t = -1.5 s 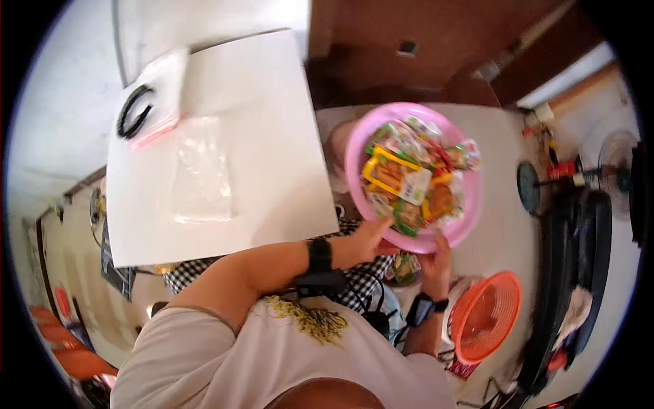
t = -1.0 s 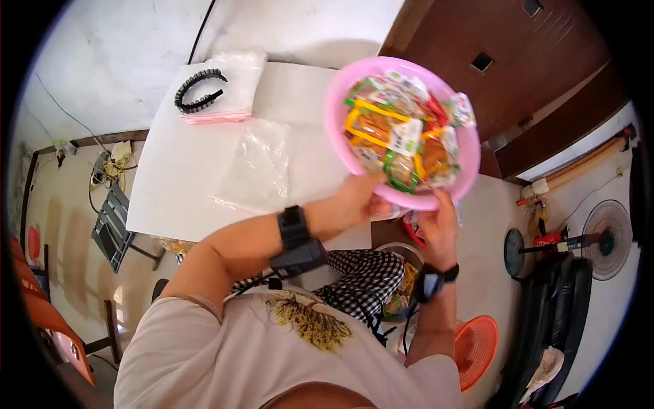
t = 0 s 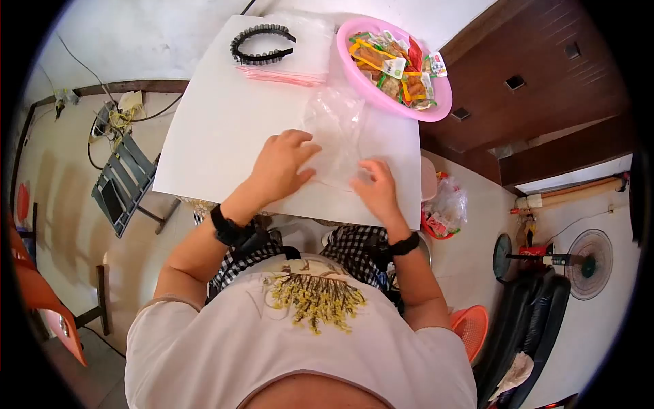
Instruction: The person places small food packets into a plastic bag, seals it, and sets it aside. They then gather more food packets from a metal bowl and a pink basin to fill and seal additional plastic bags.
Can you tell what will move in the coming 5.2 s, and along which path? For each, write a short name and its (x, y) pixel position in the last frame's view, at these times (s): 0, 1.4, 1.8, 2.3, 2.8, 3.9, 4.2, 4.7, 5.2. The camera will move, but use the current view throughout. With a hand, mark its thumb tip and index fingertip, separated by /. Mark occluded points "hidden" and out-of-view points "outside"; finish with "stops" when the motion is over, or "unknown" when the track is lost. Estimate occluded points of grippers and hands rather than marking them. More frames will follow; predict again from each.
clear zip-top plastic bag: (333, 138) (350, 135) stops
yellow-edged food packet: (377, 58) (377, 58) (371, 54) (384, 33) (270, 117) stops
yellow-edged food packet: (415, 88) (415, 88) (415, 88) (415, 88) (415, 88) (406, 87) (433, 72) (358, 71) (300, 116)
left hand: (310, 167)/(318, 148) (335, 200)/(340, 162) (335, 196)/(339, 160) (332, 195)/(335, 161) (328, 197)/(333, 164) (332, 192)/(335, 159) stops
right hand: (352, 179)/(361, 166) (414, 103)/(420, 99) (385, 78)/(386, 61) (397, 41)/(394, 47) (300, 118)/(302, 108) (399, 101)/(408, 80) (435, 80)/(436, 75) (370, 73)/(374, 73) (326, 99)/(332, 92)

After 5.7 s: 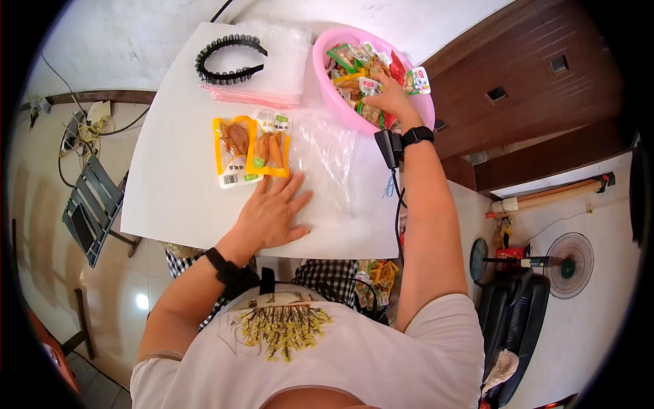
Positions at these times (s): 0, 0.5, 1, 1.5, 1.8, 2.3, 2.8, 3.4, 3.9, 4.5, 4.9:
clear zip-top plastic bag: (325, 164) (325, 164) (325, 164) (325, 164) (325, 164) (325, 164) (325, 164) (330, 175) (334, 184) (324, 186) (324, 185)
yellow-edged food packet: hidden (344, 86) (369, 54) (216, 152) stops
yellow-edged food packet: hidden hidden hidden hidden hidden hidden (240, 71) (189, 165) (189, 165) (189, 165) (188, 152)
left hand: (307, 227)/(307, 191) (307, 227)/(307, 192) (303, 226)/(303, 193) (304, 228)/(303, 195) (305, 226)/(305, 192) (305, 227)/(306, 191) (302, 227)/(304, 193) (303, 228)/(304, 192) (294, 228)/(302, 215) (313, 226)/(314, 222) (208, 176)/(183, 152)
right hand: (366, 99)/(376, 81) (348, 100)/(339, 82) (368, 70)/(369, 72) (239, 152)/(227, 143) (347, 63)/(340, 57) (366, 58)/(374, 58) (254, 86)/(235, 74) (270, 174)/(257, 158) (328, 238)/(336, 220) (339, 232)/(336, 223) (333, 233)/(331, 225)

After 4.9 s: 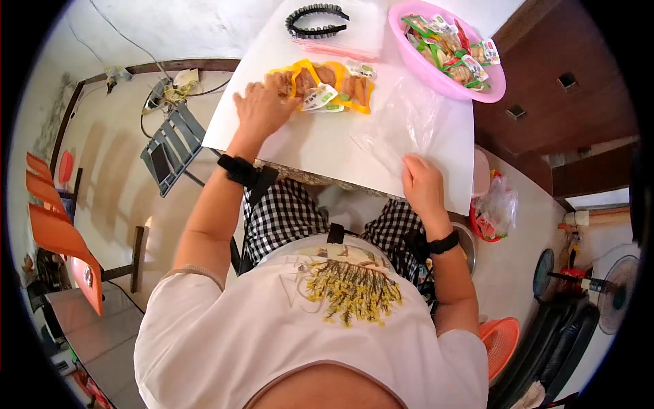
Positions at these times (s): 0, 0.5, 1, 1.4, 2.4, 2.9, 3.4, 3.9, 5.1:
clear zip-top plastic bag: (402, 125) (401, 126) (394, 123) (396, 130) (408, 128) (416, 126) (410, 124) (406, 129) (427, 142)
yellow-edged food packet: (311, 86) (311, 86) (311, 86) (311, 86) (311, 86) (311, 86) (311, 86) (275, 94) (381, 161)
yellow-edged food packet: (279, 84) (276, 90) (358, 176) (379, 149) (395, 125) (411, 114) stops
left hand: (295, 102)/(275, 82) (271, 96)/(267, 93) (347, 163)/(351, 168) (368, 154)/(375, 145) (382, 145)/(387, 140) (396, 138)/(392, 137) (381, 125)/(380, 97) (282, 102)/(270, 81) (367, 153)/(375, 148)
right hand: (406, 169)/(405, 161) (409, 166)/(409, 161) (406, 158)/(405, 151) (395, 167)/(391, 159) (389, 179)/(389, 176) (409, 169)/(412, 161) (409, 171)/(409, 166) (408, 170)/(409, 166) (421, 163)/(424, 161)

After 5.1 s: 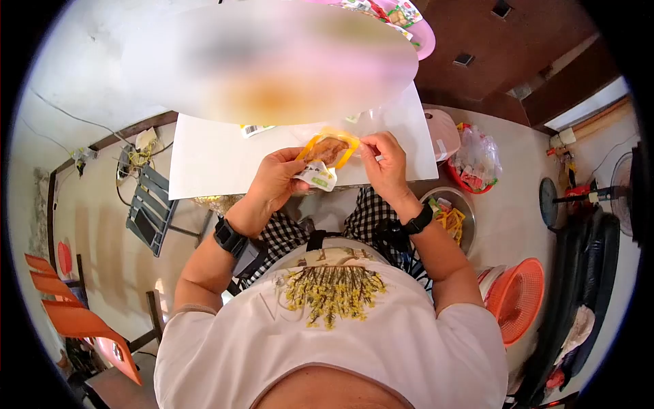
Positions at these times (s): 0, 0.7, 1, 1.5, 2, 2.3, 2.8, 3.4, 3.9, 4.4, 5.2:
clear zip-top plastic bag: (363, 123) (372, 109) (369, 120) (354, 125) (354, 126) (354, 128) (356, 125) (361, 133) (369, 124) stops
yellow-edged food packet: (255, 127) (255, 127) (255, 127) (255, 127) (255, 127) (255, 127) (244, 111) (308, 181) (336, 159) (351, 142) (364, 120)
yellow-edged food packet: (326, 157) (381, 115) (382, 113) (386, 111) stops
left hand: (307, 156)/(314, 148) (375, 101)/(386, 97) (367, 139)/(374, 129) (281, 141)/(280, 141) (248, 112)/(245, 112) (233, 110)/(230, 112) (238, 113)/(234, 109) (293, 180)/(295, 176) (319, 159)/(324, 153) (336, 147)/(343, 137) (343, 152)/(350, 137)
right hand: (362, 145)/(363, 143) (365, 157)/(367, 155) (367, 164)/(368, 162) (364, 166)/(365, 164) (363, 166)/(363, 164) (363, 164)/(363, 163) (363, 165)/(363, 163) (367, 157)/(369, 152) (380, 147)/(381, 144) (374, 153)/(373, 147) (367, 151)/(368, 147)

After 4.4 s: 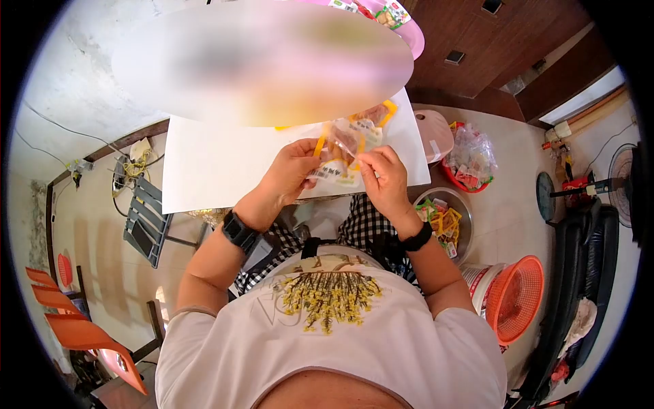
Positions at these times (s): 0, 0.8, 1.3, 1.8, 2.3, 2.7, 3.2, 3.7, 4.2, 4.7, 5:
clear zip-top plastic bag: (355, 133) (357, 128) (355, 115) (351, 119) (350, 123) (347, 118) (345, 123) (345, 125) (349, 136) (356, 132) (351, 122)
yellow-edged food packet: (336, 153) (351, 128) (354, 105) (345, 104) stops
yellow-edged food packet: (280, 111) (280, 111) (280, 111) (280, 111) (280, 111) (294, 93) (286, 161) (284, 172) (266, 182) (319, 173) (344, 152)
left hand: (323, 157)/(331, 146) (332, 161)/(339, 145) (349, 127)/(364, 103) (332, 128)/(330, 118) (307, 135)/(295, 138) (301, 119)/(290, 100) (273, 156)/(280, 130) (269, 179)/(283, 151) (261, 195)/(259, 173) (312, 180)/(322, 160) (338, 158)/(338, 148)
right hand: (362, 162)/(361, 156) (355, 159)/(356, 156) (360, 158)/(360, 155) (352, 165)/(351, 160) (354, 165)/(353, 161) (349, 171)/(350, 169) (358, 170)/(358, 166) (362, 168)/(363, 164) stops

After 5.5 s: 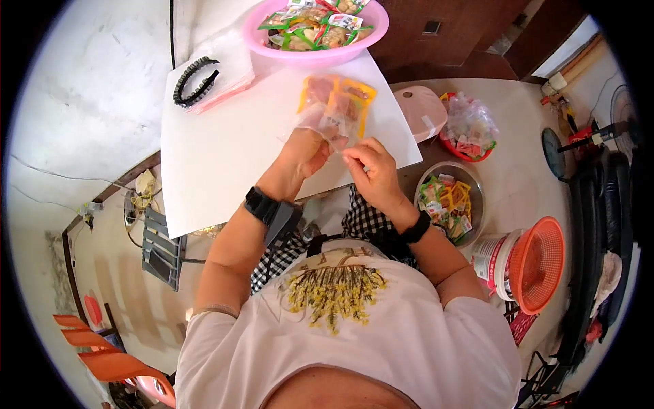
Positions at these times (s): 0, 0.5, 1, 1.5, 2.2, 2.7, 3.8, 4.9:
clear zip-top plastic bag: (329, 115) (330, 113) (330, 133) (323, 125) (322, 99) (283, 115) (261, 126) (260, 131)
yellow-edged food packet: (344, 115) (350, 102) (341, 107) (341, 107) hidden hidden hidden hidden
left hand: (336, 120)/(338, 107) (339, 111)/(347, 108) (300, 177)/(304, 170) (287, 162)/(291, 150) (279, 121)/(274, 119) (223, 110)/(221, 109) (204, 100)/(205, 102) (211, 103)/(210, 103)
right hand: (348, 158)/(347, 153) (350, 159)/(347, 153) (350, 180)/(354, 173) (360, 171)/(354, 166) (376, 109)/(383, 103) (348, 75)/(353, 71) (324, 81)/(316, 70) (301, 88)/(305, 86)

